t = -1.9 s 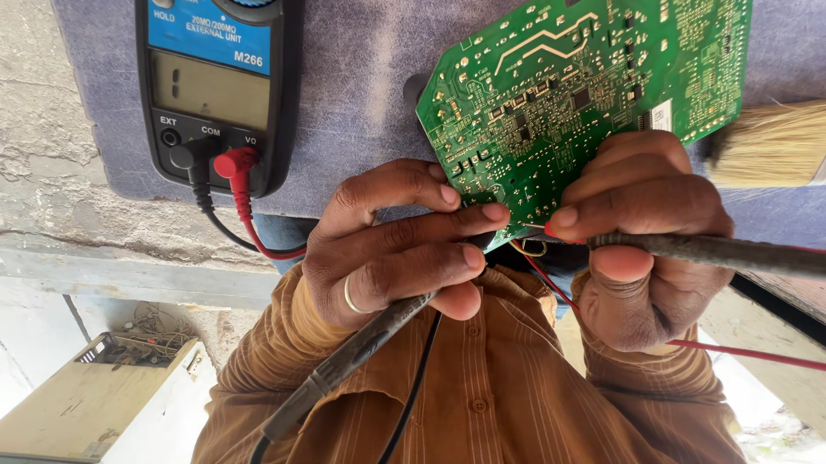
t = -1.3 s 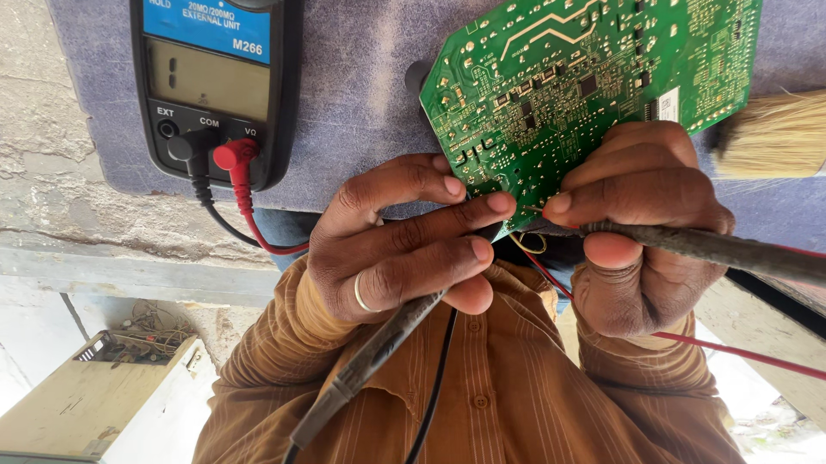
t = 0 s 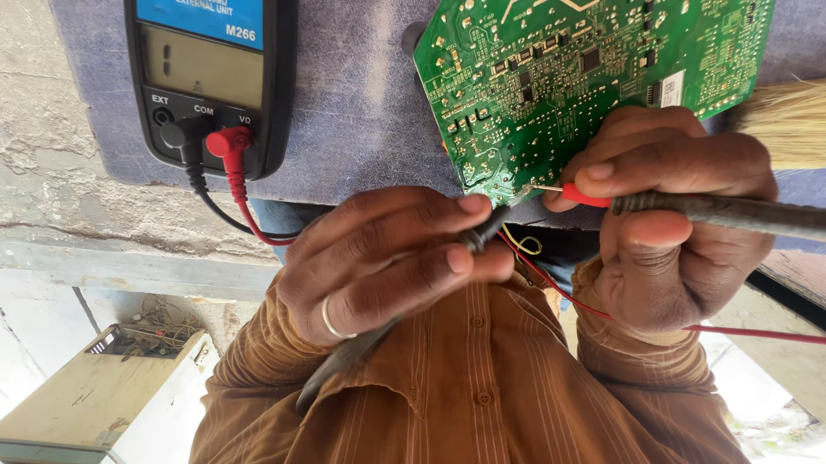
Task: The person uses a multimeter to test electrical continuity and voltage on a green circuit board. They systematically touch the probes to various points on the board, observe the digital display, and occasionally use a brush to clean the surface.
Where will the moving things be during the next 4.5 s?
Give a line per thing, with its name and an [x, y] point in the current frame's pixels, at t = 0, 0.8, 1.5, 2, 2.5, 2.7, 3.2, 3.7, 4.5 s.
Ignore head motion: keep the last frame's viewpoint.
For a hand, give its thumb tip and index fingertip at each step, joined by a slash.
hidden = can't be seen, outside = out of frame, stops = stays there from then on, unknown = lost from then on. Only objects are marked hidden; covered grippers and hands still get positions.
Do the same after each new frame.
red multimeter probe: [690, 208] [677, 213] [676, 215] [670, 223] [662, 234] [660, 235] [677, 239] [692, 236] [675, 242]
black multimeter probe: [407, 303] [393, 295] [400, 291] [395, 301] [386, 314] [384, 312] [388, 305] stops
left hand: [510, 271]/[457, 243] [483, 245]/[435, 241] [489, 231]/[447, 234] [489, 222]/[444, 234] [493, 220]/[446, 237] [493, 220]/[449, 236] [490, 226]/[461, 231] [494, 225]/[454, 233] [493, 231]/[457, 229]
right hand: [655, 241]/[622, 168] [632, 243]/[589, 195] [611, 243]/[582, 200] [590, 241]/[567, 200] [571, 247]/[565, 192] [566, 249]/[563, 190] [560, 238]/[562, 191] [571, 226]/[566, 183] [554, 225]/[560, 184]

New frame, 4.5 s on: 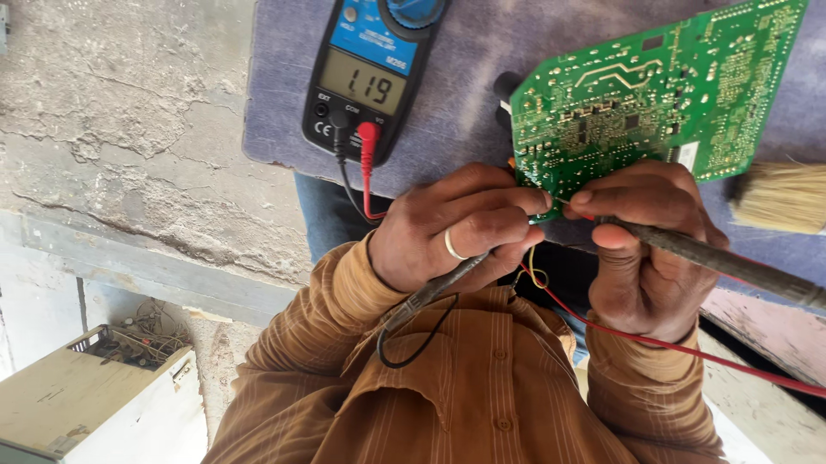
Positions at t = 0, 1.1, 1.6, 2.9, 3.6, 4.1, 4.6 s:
red multimeter probe: [684, 247] [666, 240] [627, 110] [461, 7] outside outside hidden
black multimeter probe: [449, 277] [447, 277] [431, 286] [440, 277] [442, 275] [442, 275] [435, 280]
left hand: [541, 237]/[522, 221] [535, 233]/[521, 220] [521, 238]/[501, 231] [519, 234]/[508, 221] [527, 232]/[511, 217] [524, 235]/[510, 219] [503, 232]/[507, 234]
right hand: [597, 225]/[599, 205] [612, 228]/[611, 205] [532, 86]/[546, 64] outside outside [430, 0]/outside [373, 3]/outside

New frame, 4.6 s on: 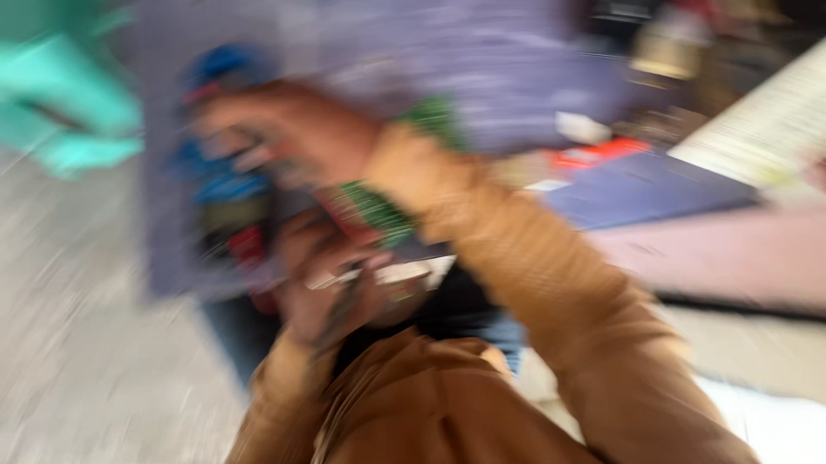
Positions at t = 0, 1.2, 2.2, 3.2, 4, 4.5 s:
red multimeter probe: hidden outside outside outside [652, 32] [731, 36]
black multimeter probe: [342, 307] [338, 297] [341, 292] [334, 281] stops
left hand: [373, 255]/[370, 250] [372, 245]/[351, 246] [371, 244]/[351, 246] [350, 244]/[333, 244] stops
right hand: [227, 155]/[204, 138] outside outside outside [594, 42]/[684, 0] outside

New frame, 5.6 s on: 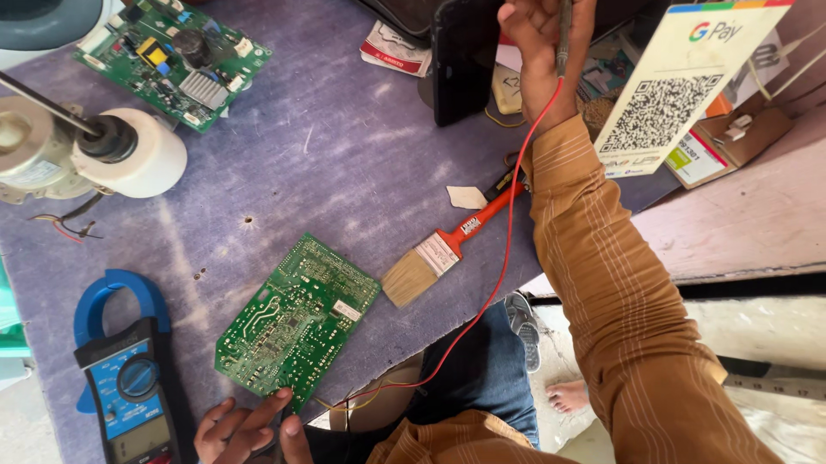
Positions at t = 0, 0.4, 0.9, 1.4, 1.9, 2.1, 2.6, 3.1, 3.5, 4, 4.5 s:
red multimeter probe: [564, 36] [550, 57] [549, 43] [547, 43] [549, 53] [551, 55] [553, 64] [550, 217] [383, 351] [320, 332] [318, 333]
black multimeter probe: [279, 441] [277, 444] hidden hidden hidden hidden [286, 440] outside outside outside outside
left hand: [290, 404]/[264, 416] [287, 407]/[261, 417] [281, 410]/[268, 409] [286, 426]/[274, 417] [288, 426]/[278, 431] [293, 426]/[281, 428] [292, 412]/[273, 431] [308, 411]/[263, 430] [292, 417]/[239, 440] [288, 406]/[259, 405] [299, 435]/[261, 409]
right hand: [505, 14]/outside [497, 56]/[532, 29] [492, 34]/[531, 17] [488, 31]/[529, 14] [490, 51]/[527, 25] [495, 56]/[530, 31] [496, 49]/[537, 28] [555, 232]/[515, 173] [365, 358]/[369, 322] [297, 354]/[307, 332] [294, 358]/[307, 340]

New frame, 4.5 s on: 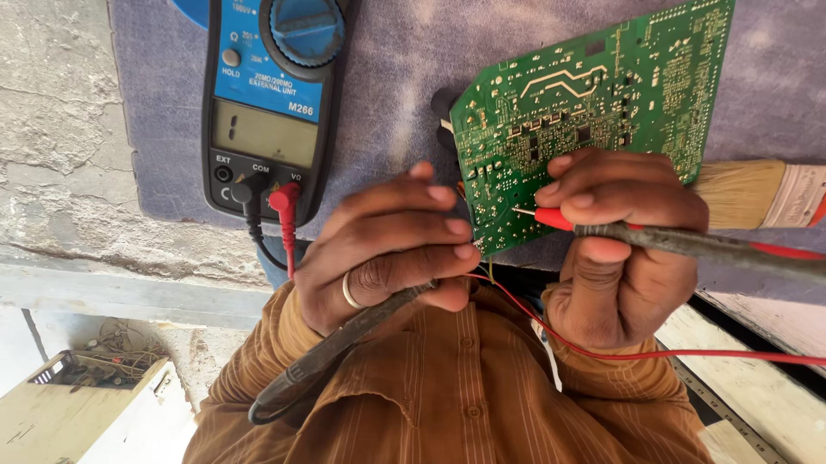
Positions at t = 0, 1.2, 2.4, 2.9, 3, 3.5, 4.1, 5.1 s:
red multimeter probe: [671, 240] [647, 268] [657, 278] [653, 277] [648, 278] [642, 274] [605, 248] [633, 261]
black multimeter probe: [361, 326] [353, 321] [350, 321] [350, 322] [352, 321] [355, 321] [379, 296] [363, 289]
left hand: [474, 303]/[470, 253] [475, 294]/[460, 244] [474, 287]/[455, 243] [476, 282]/[457, 242] [477, 281]/[459, 241] [475, 272]/[466, 238] [476, 269]/[466, 235] [476, 264]/[470, 231]
right hand: [601, 243]/[590, 206] [562, 266]/[550, 220] [548, 267]/[537, 225] [542, 258]/[532, 227] [544, 258]/[534, 226] [539, 254]/[530, 223] [536, 236]/[534, 220] [541, 247]/[532, 206]

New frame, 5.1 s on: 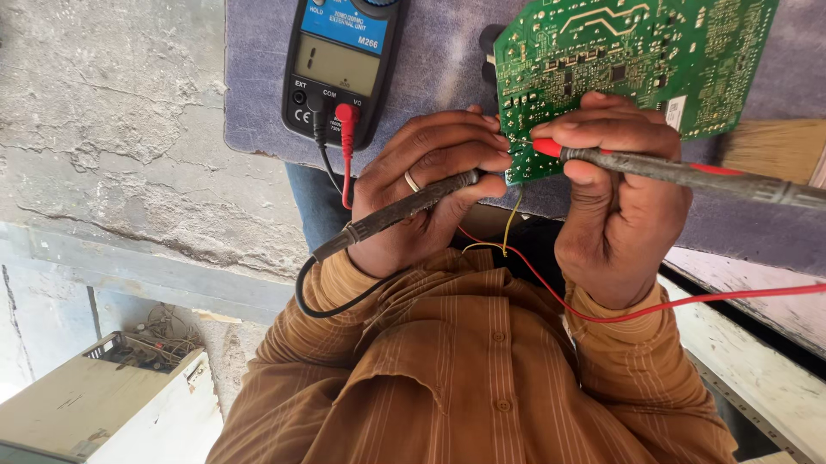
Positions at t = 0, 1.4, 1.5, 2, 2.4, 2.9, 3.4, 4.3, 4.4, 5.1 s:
red multimeter probe: [665, 170] [675, 162] [674, 159] [666, 171] [661, 169] [654, 168] [657, 170] [665, 166] [700, 187] outside
black multimeter probe: [403, 209] [406, 208] [403, 210] [395, 214] [397, 214] [400, 215] [399, 215] [396, 208] [395, 207] [344, 218]
left hand: [510, 193]/[506, 155] [512, 193]/[506, 155] [513, 193]/[505, 153] [509, 196]/[497, 156] [512, 196]/[499, 155] [511, 199]/[503, 152] [512, 198]/[502, 154] [502, 188]/[492, 156] [500, 188]/[490, 156] [460, 188]/[454, 166]
right hand: [573, 157]/[567, 129] [586, 148]/[574, 134] [586, 148]/[576, 135] [561, 163]/[551, 145] [558, 163]/[551, 144] [554, 161]/[547, 144] [552, 162]/[546, 143] [566, 171]/[559, 148] [596, 184]/[594, 154] outside

